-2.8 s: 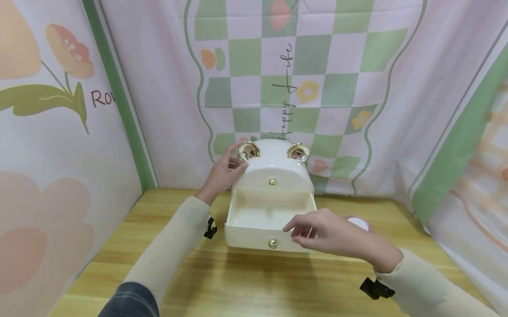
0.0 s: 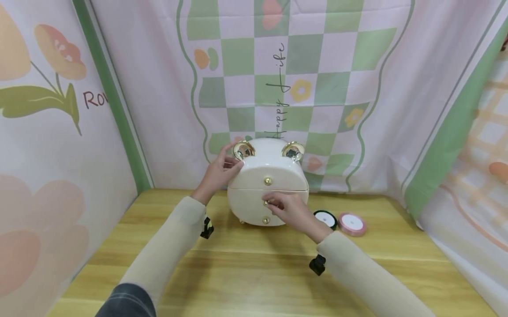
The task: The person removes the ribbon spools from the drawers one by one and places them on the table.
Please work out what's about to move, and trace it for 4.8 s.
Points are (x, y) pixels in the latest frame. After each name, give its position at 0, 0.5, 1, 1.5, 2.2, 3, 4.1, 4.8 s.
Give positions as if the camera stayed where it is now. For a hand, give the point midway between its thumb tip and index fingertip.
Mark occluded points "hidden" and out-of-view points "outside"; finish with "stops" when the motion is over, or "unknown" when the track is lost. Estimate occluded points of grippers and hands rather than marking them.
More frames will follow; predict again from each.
white curved bottom drawer with gold knob: (265, 219) (265, 219) (265, 219) (263, 219) (264, 218) (263, 219) (265, 232) (267, 243)
right hand: (275, 203) (276, 203) (278, 213) (276, 221) (274, 222) (274, 223) (274, 243) (276, 259)

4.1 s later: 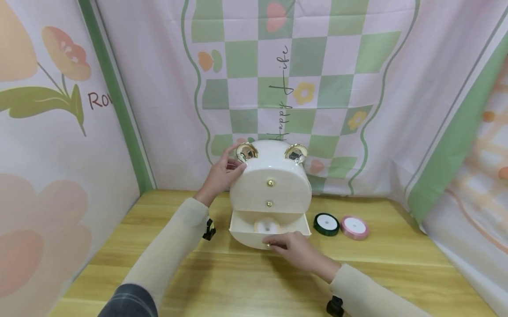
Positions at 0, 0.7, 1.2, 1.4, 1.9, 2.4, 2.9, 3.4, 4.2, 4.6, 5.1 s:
white curved bottom drawer with gold knob: (268, 234) (269, 245) (270, 248) stops
cream ribbon spool: (268, 228) (268, 228) (268, 228) (268, 228) (268, 228) (268, 228) (268, 228) (268, 228) (271, 247) stops
right hand: (276, 245) (278, 262) (277, 268) (277, 270) (278, 272) (284, 245) (279, 238) (279, 245) (279, 250) stops

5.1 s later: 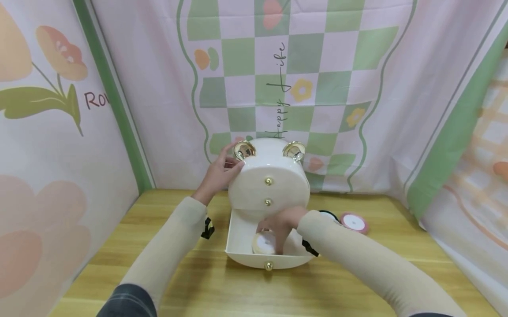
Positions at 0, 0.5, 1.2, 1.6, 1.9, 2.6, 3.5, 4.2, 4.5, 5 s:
cream ribbon spool: (266, 245) (276, 237) (307, 225) (326, 226) (333, 230) (334, 240) (335, 246) stops
right hand: (280, 247) (289, 237) (318, 227) (338, 229) (347, 233) (345, 243) (349, 246) (330, 232) (319, 232) (302, 249)

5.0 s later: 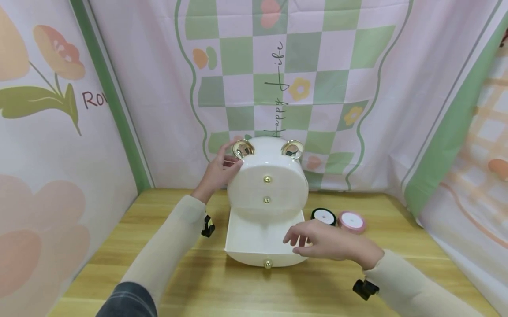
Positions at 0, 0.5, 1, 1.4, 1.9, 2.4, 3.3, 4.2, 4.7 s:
white curved bottom drawer with gold knob: (268, 247) (268, 247) (268, 247) (267, 246) (267, 243) (267, 236) (265, 222) (264, 217) (263, 217)
right hand: (300, 247) (289, 263) (280, 270) (277, 270) (277, 264) (276, 252) (275, 228) (273, 220) (273, 220)

